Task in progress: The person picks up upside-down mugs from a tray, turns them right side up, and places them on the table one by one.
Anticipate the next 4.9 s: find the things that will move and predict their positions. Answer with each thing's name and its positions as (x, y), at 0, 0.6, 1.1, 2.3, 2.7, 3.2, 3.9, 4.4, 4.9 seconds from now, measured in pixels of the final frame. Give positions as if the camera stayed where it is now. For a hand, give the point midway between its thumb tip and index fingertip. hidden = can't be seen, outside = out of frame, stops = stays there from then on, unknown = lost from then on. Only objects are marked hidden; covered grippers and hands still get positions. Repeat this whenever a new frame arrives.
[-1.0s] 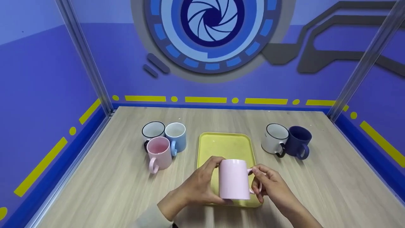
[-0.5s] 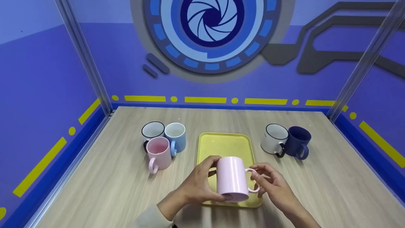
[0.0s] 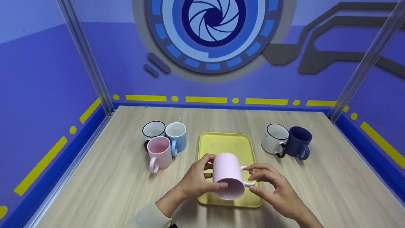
light pink mug: (228, 177) (230, 179) (233, 176) (234, 173) (234, 174) (234, 174) (238, 175) stops
left hand: (226, 173) (229, 171) (232, 170) (238, 179) (239, 179) (238, 181) (217, 173) (205, 173) (201, 169)
right hand: (252, 185) (253, 186) (253, 180) (251, 175) (251, 175) (252, 175) (256, 173) stops

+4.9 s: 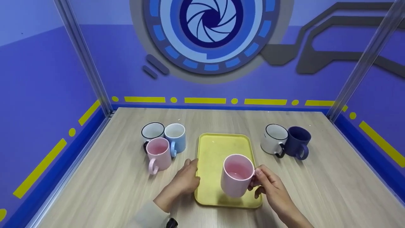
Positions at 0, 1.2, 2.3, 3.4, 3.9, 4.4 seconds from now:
light pink mug: (237, 175) (241, 176) (286, 165) (296, 162) stops
left hand: (200, 170) (202, 180) stops
right hand: (255, 175) (258, 176) (301, 173) (307, 172) (306, 172) (312, 174)

